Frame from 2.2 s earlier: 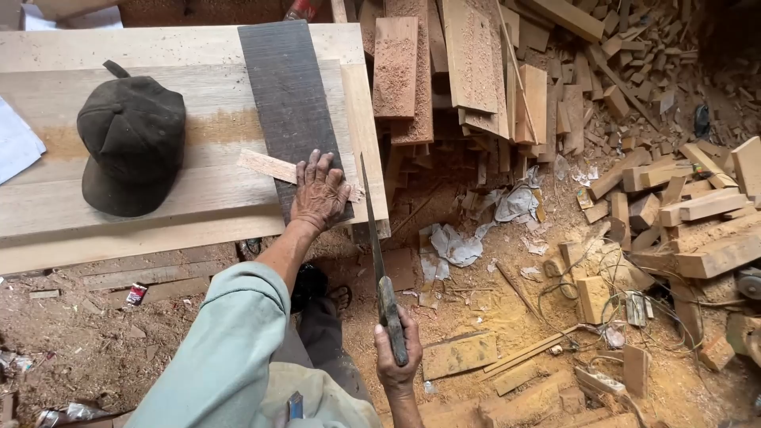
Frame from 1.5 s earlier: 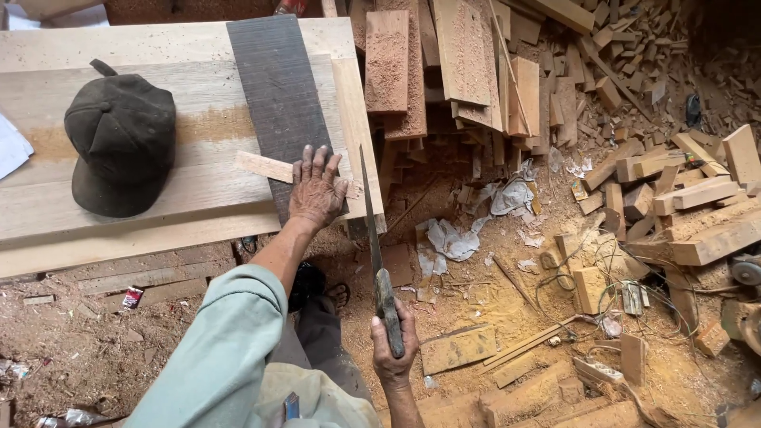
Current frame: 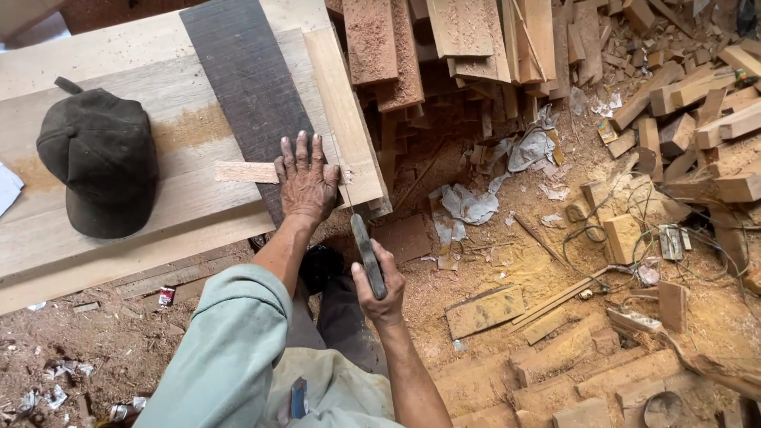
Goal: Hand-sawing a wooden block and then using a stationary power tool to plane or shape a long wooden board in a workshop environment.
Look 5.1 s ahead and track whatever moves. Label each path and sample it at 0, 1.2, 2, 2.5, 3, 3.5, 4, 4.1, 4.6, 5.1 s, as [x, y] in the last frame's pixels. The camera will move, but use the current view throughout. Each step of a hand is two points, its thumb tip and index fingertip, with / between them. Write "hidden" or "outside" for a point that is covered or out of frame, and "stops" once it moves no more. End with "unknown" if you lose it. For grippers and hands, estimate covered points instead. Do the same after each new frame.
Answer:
hand saw: [356, 220] [369, 235] [380, 261] [383, 269] [433, 249] [246, 44] [272, 36] [272, 36] hidden hidden
small pale wooden strip: [276, 174] [278, 175] [278, 174] [278, 174] [277, 171] [278, 164] [414, 156] [481, 128] [692, 84] outside
left hand: [338, 170]/[319, 137] [338, 167]/[318, 136] [338, 165]/[317, 135] [338, 165]/[317, 134] [338, 167]/[319, 144] [346, 170]/[334, 143] [458, 155]/[456, 143] [517, 139]/[525, 122] [708, 123]/[728, 107] [756, 118]/outside
right hand: [357, 266]/[370, 242] [370, 291]/[382, 268] [385, 322]/[393, 305] [384, 323]/[394, 302] [423, 324]/[440, 307] [292, 152]/[268, 119] [480, 164]/[459, 168] [525, 157]/[501, 157] [699, 123]/[691, 118] outside

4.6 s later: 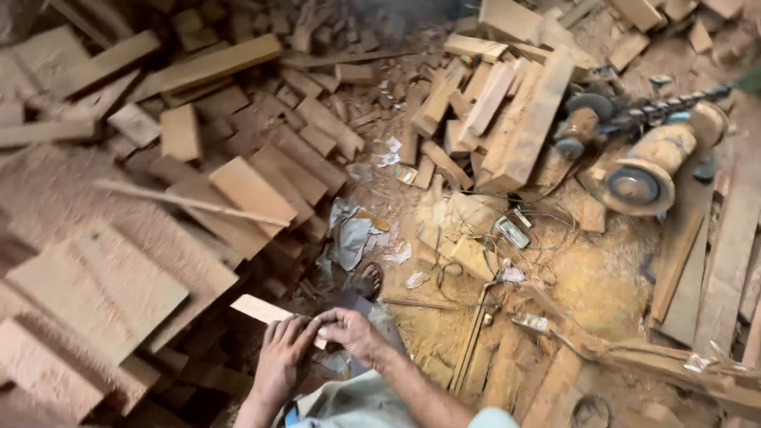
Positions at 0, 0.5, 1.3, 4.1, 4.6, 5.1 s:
small pale wooden strip: [278, 320] [396, 192] outside outside outside outside
left hand: [309, 349]/[320, 316] [416, 212]/[412, 183] outside outside outside outside
right hand: [318, 332]/[316, 322] [440, 180]/[433, 176] outside unknown

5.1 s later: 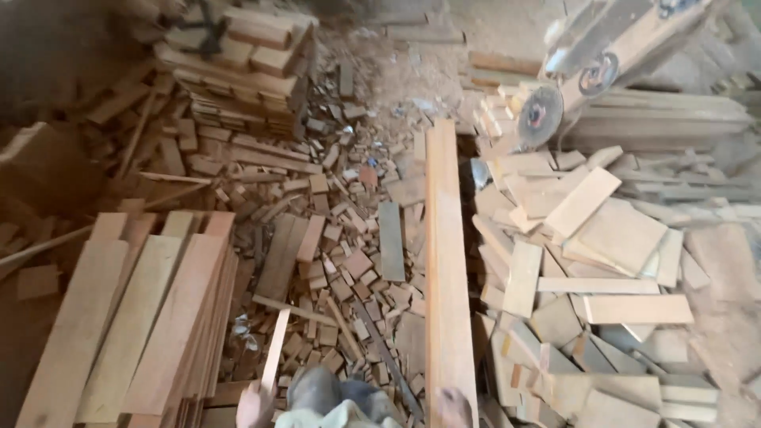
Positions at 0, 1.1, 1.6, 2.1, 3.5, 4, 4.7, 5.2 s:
small pale wooden strip: [275, 354] [352, 190] [380, 111] [398, 42] outside outside outside outside
left hand: [279, 381]/[276, 375] [340, 188]/[346, 184] [356, 109]/[356, 108] [376, 50]/[375, 50] outside outside outside outside
right hand: [437, 379]/[437, 385] [361, 191]/[365, 195] [384, 119]/[392, 125] [393, 51]/[390, 54] outside unknown

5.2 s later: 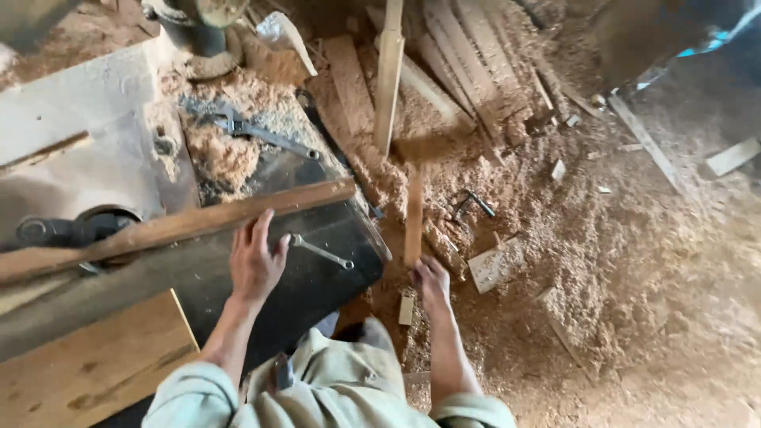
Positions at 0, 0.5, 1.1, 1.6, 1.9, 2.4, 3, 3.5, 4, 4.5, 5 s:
small pale wooden strip: [414, 216] [341, 145] [344, 138] [339, 139] [341, 134] [340, 141] [349, 144] [339, 136] [335, 141] [348, 136] [352, 134]
long wooden fence board: [131, 239] [134, 239] [136, 232] [149, 221] [149, 221] [152, 222] [141, 225] stops
left hand: [283, 235]/[270, 208] [297, 213]/[283, 187] [299, 211]/[285, 191] [310, 155]/[306, 142] [303, 137]/[293, 127] [315, 206]/[304, 183] [306, 209]/[296, 191] stops
right hand: [418, 261]/[420, 256] [362, 184]/[363, 181] [357, 181]/[358, 178] [357, 180]/[357, 177] [363, 175]/[362, 173] [364, 177]/[365, 177] [361, 177]/[364, 178] [350, 180]/[354, 177] [356, 172]/[356, 171] stops

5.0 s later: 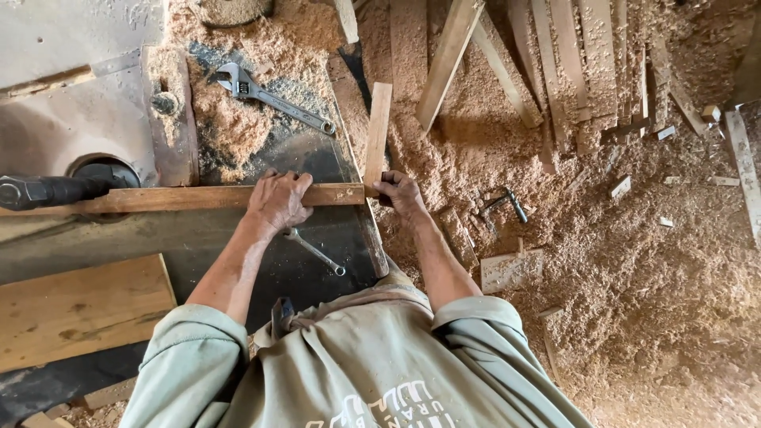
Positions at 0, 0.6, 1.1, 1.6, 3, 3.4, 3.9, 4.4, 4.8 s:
small pale wooden strip: [378, 137] [374, 138] [378, 139] [355, 141] [356, 139] [347, 143] [343, 142] stops
right hand: [370, 181]/[377, 178] [372, 183]/[376, 179] [376, 178]/[381, 178] [367, 171]/[367, 175] [364, 182]/[372, 175] [364, 180]/[368, 179] [361, 179]/[358, 174] stops

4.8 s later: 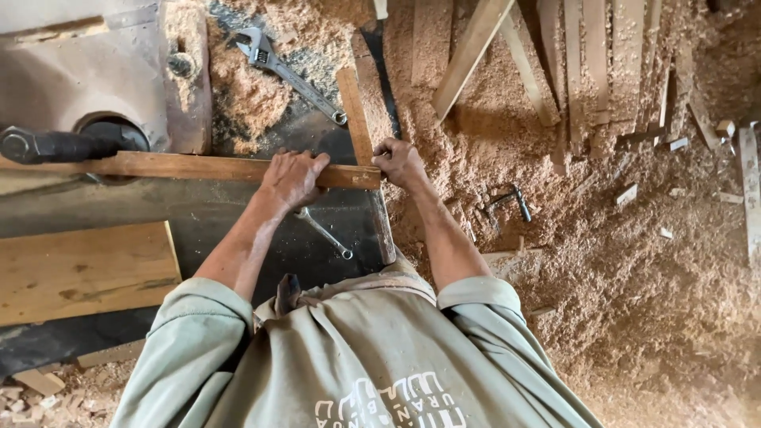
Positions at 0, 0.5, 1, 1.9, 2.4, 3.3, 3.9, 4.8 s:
long wooden fence board: [145, 165] [142, 163] [143, 165] [116, 176] [111, 177] [55, 174] [62, 167] [63, 180]
left hand: [315, 189]/[316, 169] [313, 192]/[314, 173] [315, 187]/[317, 171] [314, 164]/[309, 138] [195, 177]/[155, 182] [157, 184]/[134, 191] [164, 181]/[131, 187] [146, 203]/[126, 206]
right hand: [374, 157]/[375, 153] [367, 153]/[372, 150] [372, 151]/[375, 150] [384, 132]/[389, 127] [305, 197]/[315, 166] outside/[39, 149] outside/[35, 148] [33, 192]/[32, 159]

